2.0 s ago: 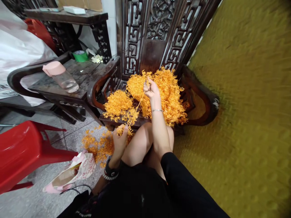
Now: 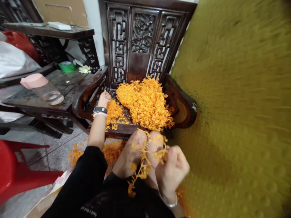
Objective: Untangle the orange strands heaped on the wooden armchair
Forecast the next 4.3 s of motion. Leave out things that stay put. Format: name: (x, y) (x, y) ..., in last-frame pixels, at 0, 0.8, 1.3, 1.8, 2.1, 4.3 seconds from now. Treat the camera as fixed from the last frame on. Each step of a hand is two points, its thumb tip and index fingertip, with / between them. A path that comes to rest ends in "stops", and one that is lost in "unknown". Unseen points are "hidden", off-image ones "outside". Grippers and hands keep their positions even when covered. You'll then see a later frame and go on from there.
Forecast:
orange plastic strand: (145, 157) (163, 133) (153, 136) (153, 137) (161, 128) (158, 76)
left hand: (110, 87)/(114, 89) (124, 108)/(124, 102) (149, 142)/(155, 139) (148, 142)/(151, 141) (152, 142)/(151, 144) (130, 104)/(125, 96)
right hand: (170, 142)/(166, 156) (192, 113)/(185, 127) (169, 101)/(169, 113) (169, 102)/(168, 114) (181, 93)/(180, 106) (168, 64)/(173, 69)

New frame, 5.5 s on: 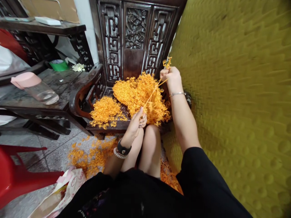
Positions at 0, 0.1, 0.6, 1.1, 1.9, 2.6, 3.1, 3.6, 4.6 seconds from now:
orange plastic strand: (155, 90) (155, 92) (165, 64) (155, 65) (163, 62) (151, 97) (148, 102) (146, 99) (131, 162)
left hand: (145, 108)/(144, 117) (149, 112)/(146, 123) (141, 130)/(141, 141) (107, 108)/(103, 101) (107, 97)/(104, 92) (150, 110)/(150, 113) (148, 116)/(144, 122) (141, 118)/(144, 124) (118, 168)/(108, 170)

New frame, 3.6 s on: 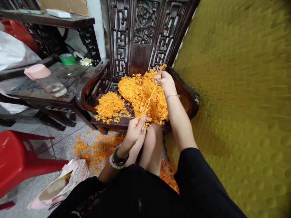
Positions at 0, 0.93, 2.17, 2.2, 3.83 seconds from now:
orange plastic strand: (151, 97) (133, 158) (168, 126) (166, 126) (165, 157)
left hand: (146, 116)/(148, 122) (119, 162)/(110, 163) (104, 106)/(104, 107) (105, 103)/(105, 103) unknown
right hand: (153, 70)/(159, 72) (139, 154)/(149, 165) (178, 124)/(181, 134) (175, 124)/(179, 133) (167, 150)/(179, 157)

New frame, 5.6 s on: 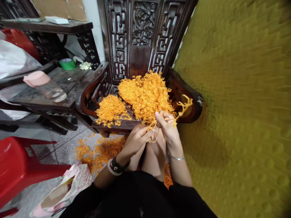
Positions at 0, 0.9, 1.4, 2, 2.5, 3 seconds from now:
orange plastic strand: (167, 120) (143, 104) (128, 107) (140, 118) (157, 124) (156, 128)
left hand: (153, 131)/(152, 138) (108, 108)/(111, 105) (108, 99)/(108, 95) (132, 126)/(137, 127) (112, 116)/(110, 126) (126, 126)/(137, 123)
right hand: (155, 113)/(162, 123) (138, 99)/(143, 101) (133, 97)/(131, 95) (155, 94)/(148, 101) (165, 104)/(167, 120) (174, 103)/(175, 115)

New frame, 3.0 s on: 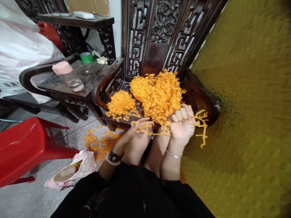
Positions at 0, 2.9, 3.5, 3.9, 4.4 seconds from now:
left hand: (138, 121)/(148, 120) (153, 99)/(153, 99) (179, 88)/(179, 89) (183, 72)/(183, 75) unknown
right hand: (191, 104)/(191, 116) (192, 173)/(192, 180) (167, 107)/(171, 98) (172, 112)/(176, 106) (176, 118)/(179, 114)

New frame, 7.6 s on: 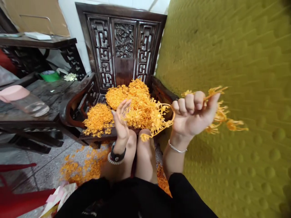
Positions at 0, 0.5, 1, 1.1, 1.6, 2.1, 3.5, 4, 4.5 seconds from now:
orange plastic strand: (180, 113) (150, 120) (153, 125) (156, 127) (178, 142) (165, 136) (156, 144) (148, 147) (158, 166)
left hand: (114, 112)/(129, 102) (132, 116)/(134, 113) (124, 110)/(125, 119) (127, 107)/(128, 116) (98, 101)/(97, 102) (110, 103)/(112, 98) (129, 110)/(130, 115) (124, 101)/(125, 108) unknown
right hand: (224, 85)/(199, 108) (162, 100)/(155, 117) (148, 110)/(146, 126) (149, 114)/(145, 130) (186, 120)/(174, 136) (179, 112)/(170, 128) unknown

